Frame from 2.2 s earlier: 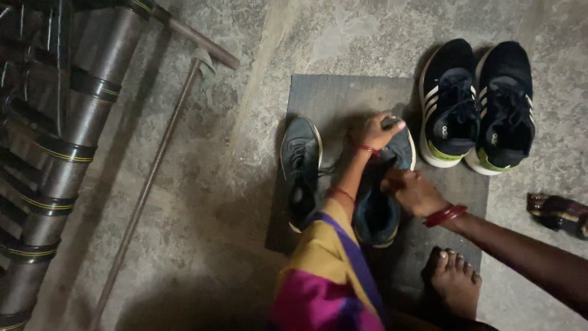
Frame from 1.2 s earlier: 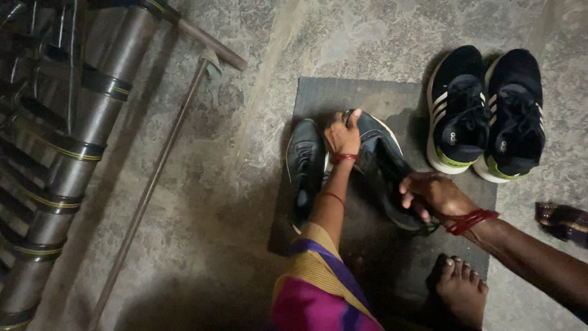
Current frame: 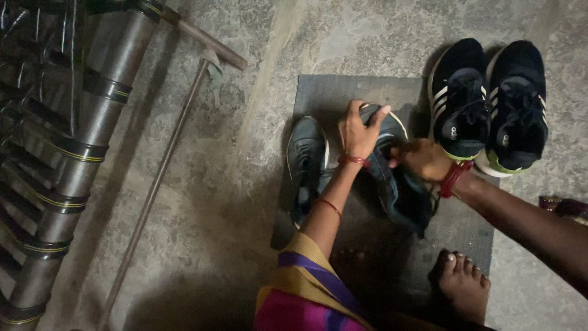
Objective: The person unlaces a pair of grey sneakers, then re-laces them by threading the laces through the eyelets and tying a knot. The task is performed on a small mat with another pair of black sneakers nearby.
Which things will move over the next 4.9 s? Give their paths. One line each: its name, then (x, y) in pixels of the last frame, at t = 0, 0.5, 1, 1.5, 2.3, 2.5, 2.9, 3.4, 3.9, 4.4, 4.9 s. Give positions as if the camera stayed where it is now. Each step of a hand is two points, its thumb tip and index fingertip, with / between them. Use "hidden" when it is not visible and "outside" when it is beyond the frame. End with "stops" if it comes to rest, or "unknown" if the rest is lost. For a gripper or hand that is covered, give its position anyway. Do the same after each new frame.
grey sneaker with teal stripes: (393, 170) (394, 174) (380, 164) (375, 168) stops
dark grey shoelace: (395, 158) (395, 162) (392, 166) (429, 196) (451, 192) (442, 224) (463, 234) (464, 235) (409, 242) (458, 232) (417, 266)
left hand: (386, 109)/(366, 107) (387, 107)/(369, 106) (360, 103)/(342, 100) (385, 180)/(397, 157) (353, 136)/(366, 128) (362, 171)/(370, 149) (361, 208)/(363, 199) (382, 203)/(393, 199) (387, 207)/(395, 204) (372, 208)/(385, 191) (380, 217)/(391, 213)
right hand: (398, 153)/(396, 164) (398, 166)/(402, 174) (403, 175)/(394, 173) (462, 222)/(455, 219) (514, 220)/(488, 213) (518, 253)/(497, 241) (447, 272)/(453, 257) (452, 270)/(455, 259) (451, 268)/(456, 260) (453, 272)/(456, 261) (449, 268)/(453, 259)

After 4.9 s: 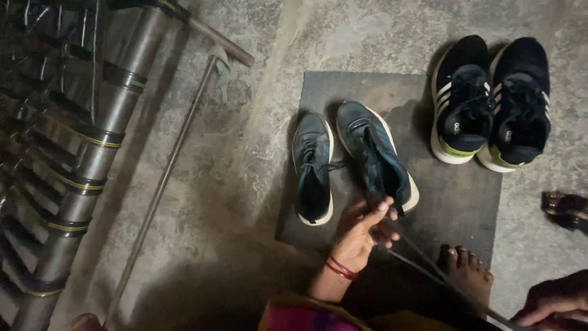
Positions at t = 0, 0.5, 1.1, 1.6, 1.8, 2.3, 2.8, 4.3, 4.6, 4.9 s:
grey sneaker with teal stripes: (377, 156) (377, 156) (377, 156) (376, 156) (376, 155) (378, 155) (379, 155) (387, 158) (394, 161) (397, 161)
dark grey shoelace: (418, 256) (422, 231) (401, 228) (402, 226) (401, 226) (402, 227) (404, 231) (410, 234) stops
left hand: (381, 204)/(391, 200) (419, 241)/(429, 238) (355, 135)/(352, 127) (352, 138)/(355, 126) (353, 124)/(354, 121) (356, 129)/(355, 121) (354, 120)/(354, 119) (382, 146)/(369, 137) (392, 145)/(386, 138) (392, 146)/(385, 139)
right hand: (450, 260)/(455, 252) (455, 260)/(458, 248) (412, 183)/(401, 158) (394, 179)/(395, 143) (397, 181)/(392, 143) (401, 182)/(397, 139) (399, 180)/(397, 143) (403, 163)/(402, 148) (411, 168)/(418, 142) (401, 158)/(408, 139)

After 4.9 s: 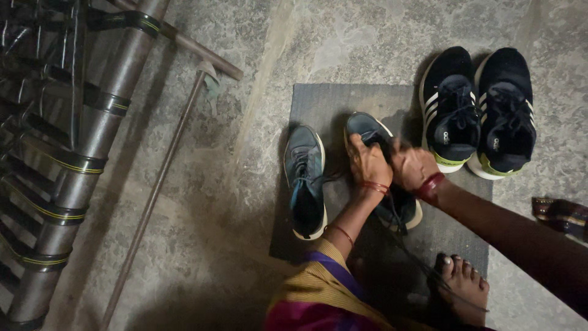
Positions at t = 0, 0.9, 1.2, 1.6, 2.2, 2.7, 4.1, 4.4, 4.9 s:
grey sneaker with teal stripes: (386, 171) (380, 159) stops
dark grey shoelace: (402, 245) (389, 234) (400, 227) (383, 197) (381, 194) (388, 169) (387, 147) (390, 129) (386, 142)
left hand: (381, 155)/(374, 149) (396, 177)/(384, 185) (403, 197)/(403, 195) (371, 178)/(376, 173) (382, 176)/(380, 182) (387, 170)/(391, 161) (392, 172)/(409, 150) (367, 169)/(386, 154) (358, 182)/(386, 170)
right hand: (391, 167)/(396, 148) (395, 170)/(404, 138) (398, 170)/(398, 161) (399, 175)/(396, 169) (399, 198)/(387, 194) (420, 169)/(404, 173) (381, 137)/(374, 126) (426, 91)/(418, 90) (442, 90)/(441, 86)

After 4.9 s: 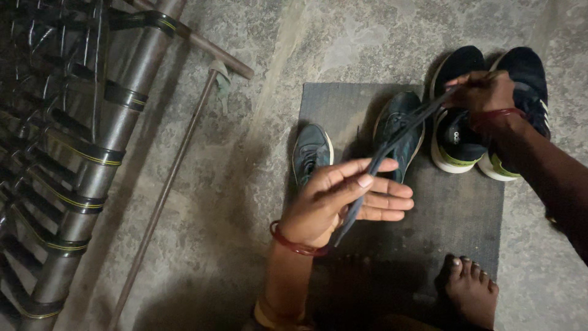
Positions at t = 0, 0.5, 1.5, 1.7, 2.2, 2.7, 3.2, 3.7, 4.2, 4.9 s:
grey sneaker with teal stripes: (396, 147) (396, 147) (396, 147) (396, 147) (396, 147) (396, 147) (396, 147) (382, 159) (374, 166) (374, 166)
dark grey shoelace: (395, 140) (399, 151) (372, 184) (347, 190) (341, 126) (366, 120) (382, 201) (389, 189) (393, 211) (404, 212)
left hand: (366, 175)/(394, 165) (375, 208)/(395, 180) (447, 250)/(460, 254) (408, 231)/(420, 236) (294, 180)/(285, 139) (309, 169)/(312, 170) (312, 175)/(321, 171) (389, 204)/(362, 176) (377, 195)/(371, 181) (386, 202)/(383, 193)
right hand: (452, 92)/(451, 87) (457, 90)/(452, 87) (436, 114)/(425, 109) (423, 123)/(413, 114) (401, 102)/(396, 97) (420, 88)/(417, 81) (399, 196)/(380, 185) (399, 186)/(387, 176) (405, 218)/(393, 206) (427, 201)/(420, 187)

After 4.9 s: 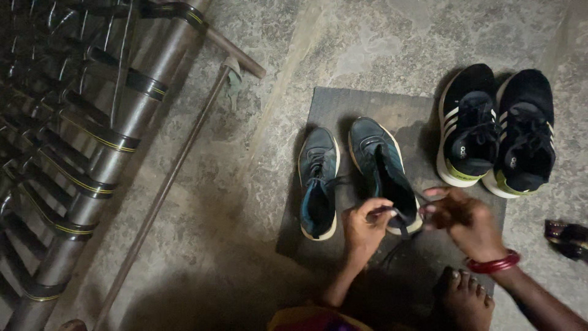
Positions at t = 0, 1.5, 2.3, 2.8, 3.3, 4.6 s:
dark grey shoelace: (409, 221) (414, 221) (417, 223) (423, 218) (415, 230) (419, 224)
left hand: (392, 210)/(390, 200) (367, 147)/(370, 141) (373, 155)/(381, 147) (369, 152)/(374, 135) (382, 177)/(359, 140) (387, 177)/(369, 141)
right hand: (433, 211)/(427, 197) (388, 154)/(388, 143) (389, 158)/(388, 155) (404, 154)/(400, 150) (377, 168)/(383, 152) (392, 161)/(385, 158)

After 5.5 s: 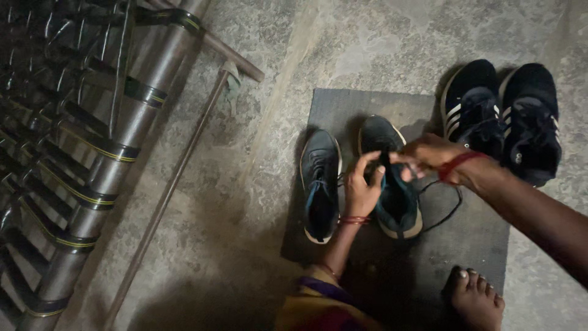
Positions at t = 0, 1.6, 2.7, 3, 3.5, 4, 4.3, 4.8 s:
grey sneaker with teal stripes: (390, 177) (390, 177) (396, 178) (396, 181) (398, 181) (404, 179) stops
dark grey shoelace: (427, 193) (377, 184) (375, 151) (383, 150) (386, 150) (403, 152) (414, 154) (417, 152)
left hand: (382, 166)/(377, 153) (329, 61)/(341, 63) (365, 139)/(368, 136) (379, 145)/(372, 141) (379, 149)/(376, 142) (396, 152)/(397, 149) (405, 153)/(407, 150) (406, 153)/(407, 151)
right hand: (398, 156)/(408, 168) (458, 155)/(456, 135) (398, 235)/(396, 218) (410, 190)/(405, 176) (401, 162)/(403, 151) (426, 156)/(416, 148) (431, 157)/(422, 149) (430, 157)/(421, 149)

